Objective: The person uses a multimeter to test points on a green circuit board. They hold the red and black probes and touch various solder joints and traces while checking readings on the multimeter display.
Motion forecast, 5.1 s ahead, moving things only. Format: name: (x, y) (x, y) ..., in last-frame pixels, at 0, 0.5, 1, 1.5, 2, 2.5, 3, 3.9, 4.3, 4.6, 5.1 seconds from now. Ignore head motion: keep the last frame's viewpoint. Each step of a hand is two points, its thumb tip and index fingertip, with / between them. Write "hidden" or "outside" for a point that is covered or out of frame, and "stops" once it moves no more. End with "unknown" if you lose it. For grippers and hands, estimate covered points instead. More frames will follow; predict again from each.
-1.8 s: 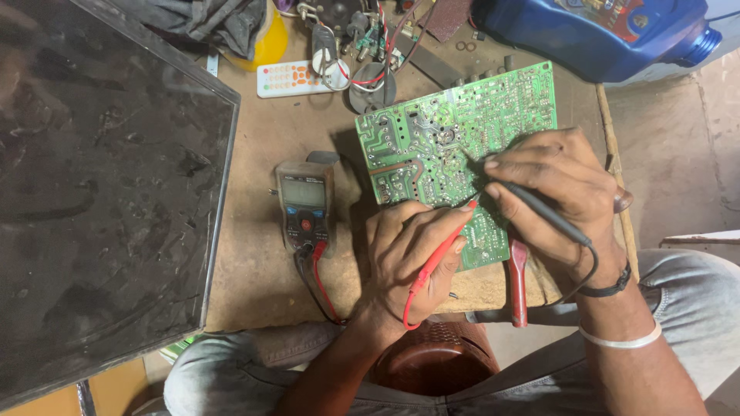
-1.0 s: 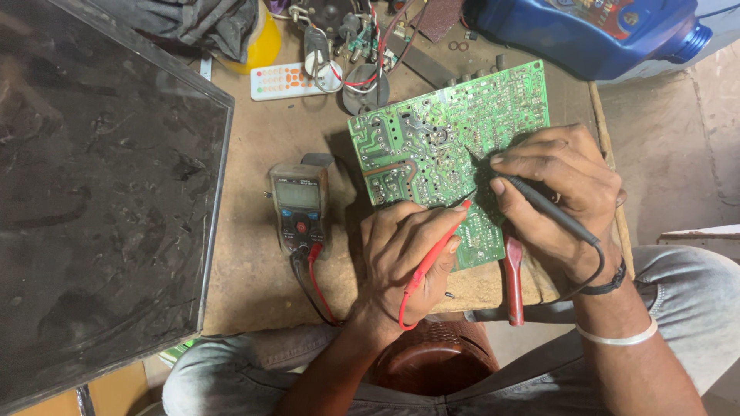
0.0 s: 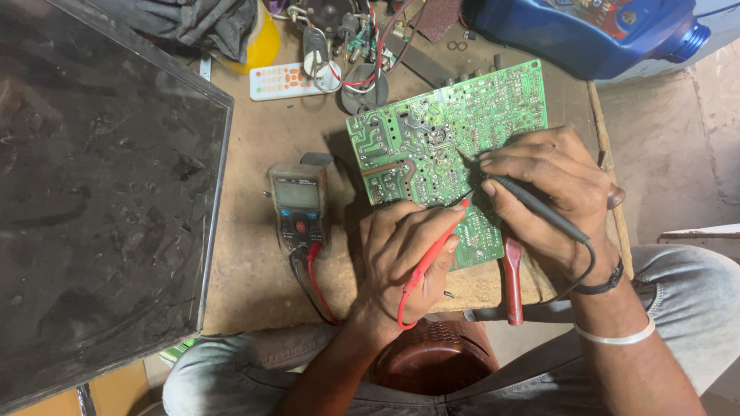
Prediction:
red multimeter probe: (430, 254) (430, 253) (429, 254) (433, 252) (429, 253) (436, 308) (464, 280) (416, 244) (422, 247) (427, 247) (433, 247)
black multimeter probe: (533, 202) (538, 198) (589, 196) (554, 196) (586, 203) (572, 211) (571, 208) (507, 257) (511, 258) (523, 260) (526, 257)
small electronic component with metal leads: (447, 295) (447, 295) (447, 295) (447, 295) (447, 295) hidden hidden (440, 221) (444, 225) (451, 227) (453, 228)
left hand: (455, 236)/(459, 207) (455, 236)/(459, 207) (456, 236)/(456, 208) (458, 237)/(460, 207) (453, 236)/(456, 206) (450, 311)/(457, 284) (453, 336)/(473, 291) (428, 231)/(413, 226) (436, 234)/(422, 229) (446, 235)/(429, 229) (445, 249)/(438, 234)
right hand: (486, 183)/(490, 168) (491, 178)/(499, 162) (544, 154)/(536, 131) (510, 169)/(511, 148) (535, 151)/(525, 147) (524, 158)/(518, 158) (524, 158)/(516, 157) (437, 231)/(450, 209) (448, 225)/(457, 216) stops

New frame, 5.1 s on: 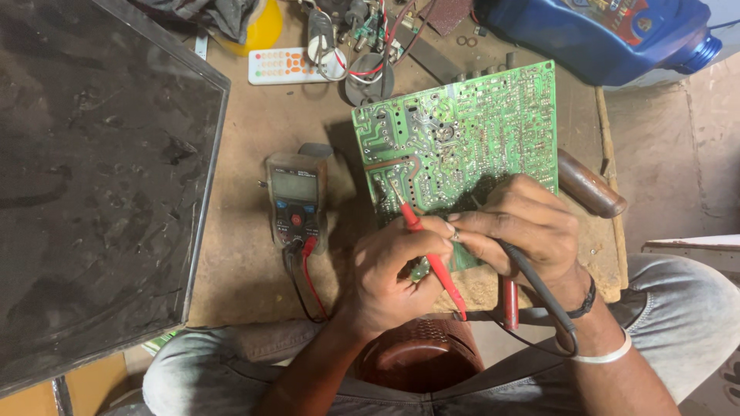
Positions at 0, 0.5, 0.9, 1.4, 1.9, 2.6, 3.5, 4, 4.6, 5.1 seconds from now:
red multimeter probe: (432, 254) (417, 251) (404, 235) hidden hidden hidden hidden hidden hidden hidden
black multimeter probe: (527, 270) (531, 276) (522, 273) (517, 276) (514, 278) (517, 276) (515, 278) (514, 279) stops
small electronic component with metal leads: (454, 236) (464, 218) (459, 216) (452, 225) (452, 223) (452, 227) (449, 231) (451, 229) (449, 234) (447, 239)
left hand: (444, 256)/(439, 242) (444, 266)/(441, 242) (421, 237)/(399, 215) (437, 230)/(432, 182) (453, 240)/(447, 194) (453, 230)/(445, 202) (426, 226)/(435, 209) (456, 246)/(447, 216) (457, 244)/(445, 222) (456, 245)/(444, 225)
right hand: (453, 236)/(461, 219) (461, 215)/(475, 204) (455, 217)/(470, 202) (451, 224)/(466, 214) (451, 231)/(464, 215) (449, 231)/(462, 216) (447, 229)/(454, 217) (449, 232)/(455, 218) (447, 234)/(453, 222) (447, 238)/(455, 226)

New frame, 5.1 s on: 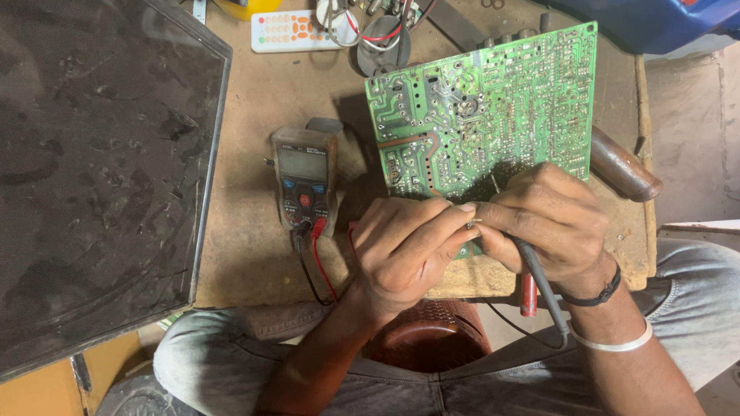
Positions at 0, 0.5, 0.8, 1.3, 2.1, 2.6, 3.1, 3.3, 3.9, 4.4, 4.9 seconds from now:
black multimeter probe: (535, 269) (600, 216) (610, 211) (581, 221) (579, 220) (573, 219) (572, 219) (572, 219) (576, 218) stops
right hand: (469, 222)/(479, 210) (564, 210)/(568, 175) (569, 226)/(548, 208) (517, 236)/(509, 217) (514, 231)/(506, 214) (514, 230)/(509, 219) (510, 232)/(503, 220) (511, 232)/(502, 217) (517, 232)/(510, 224) (523, 234)/(515, 227) (515, 232)/(510, 222)

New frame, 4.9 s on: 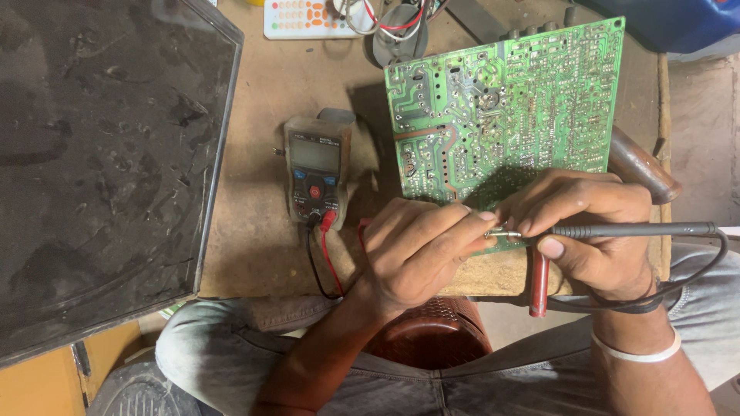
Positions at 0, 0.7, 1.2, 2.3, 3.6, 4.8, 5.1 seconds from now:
black multimeter probe: (608, 230) (578, 245) (573, 258) (560, 254) (570, 243) (572, 252) (585, 250)
small electronic component with metal leads: (489, 233) (486, 227) (491, 225) (497, 226) (496, 214) (492, 221) (498, 227)
left hand: (491, 241)/(486, 217) (486, 239)/(474, 212) (490, 236)/(478, 207) (485, 233)/(485, 213) (480, 222)/(476, 207) (488, 231)/(479, 212) (490, 236)/(484, 216)
right hand: (537, 241)/(531, 230) (500, 216)/(498, 204) (487, 226)/(489, 212) (493, 229)/(493, 209) (497, 215)/(500, 191) (498, 219)/(501, 213) (509, 224)/(508, 218)

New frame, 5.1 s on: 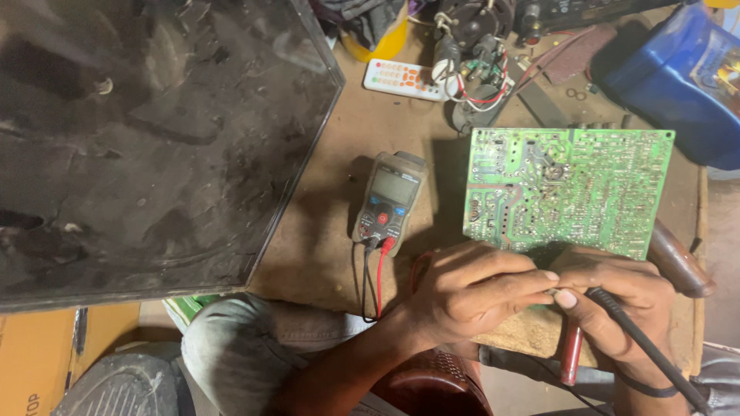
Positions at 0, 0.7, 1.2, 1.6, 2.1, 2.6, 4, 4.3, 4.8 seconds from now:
black multimeter probe: (634, 330) (622, 306) (620, 312) (625, 310) (629, 321) (626, 323) (588, 342) (585, 332) (586, 336)
small electronic component with metal leads: (553, 291) (551, 288) (549, 287) (550, 280) (550, 283) (551, 286) (542, 277) stops
left hand: (548, 297)/(549, 276) (539, 297)/(543, 275) (535, 297)/(532, 278) (540, 281)/(536, 271) (543, 283)/(558, 272) (551, 292)/(553, 270) (532, 276)/(536, 261) stops
right hand: (559, 292)/(558, 286) (566, 285)/(552, 283) (557, 282)/(551, 277) (558, 273)/(555, 269) (557, 281)/(553, 280) (552, 282)/(549, 285) (530, 282)/(560, 272) stops

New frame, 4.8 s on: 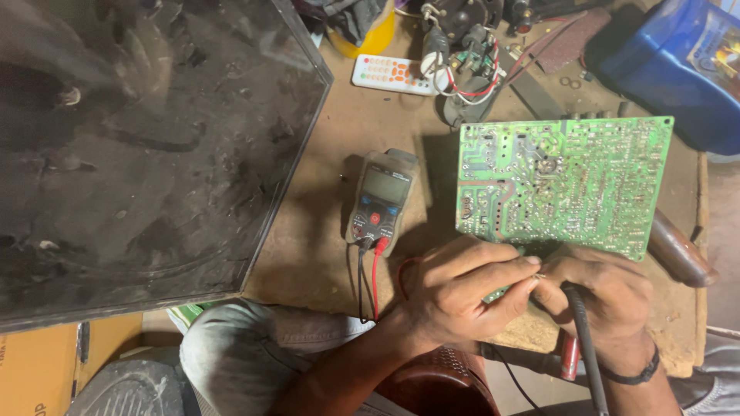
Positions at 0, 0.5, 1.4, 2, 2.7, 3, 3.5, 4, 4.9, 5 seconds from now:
black multimeter probe: (584, 335) (587, 336) (596, 342) (656, 306) (655, 281) stops
right hand: (528, 280)/(558, 271) (533, 275)/(556, 270) (540, 278)/(559, 269) (598, 280)/(614, 274) (615, 297)/(584, 284) (606, 298)/(575, 282) (601, 297)/(573, 282) (596, 297)/(571, 281) (607, 294)/(576, 287) (604, 295)/(574, 288)

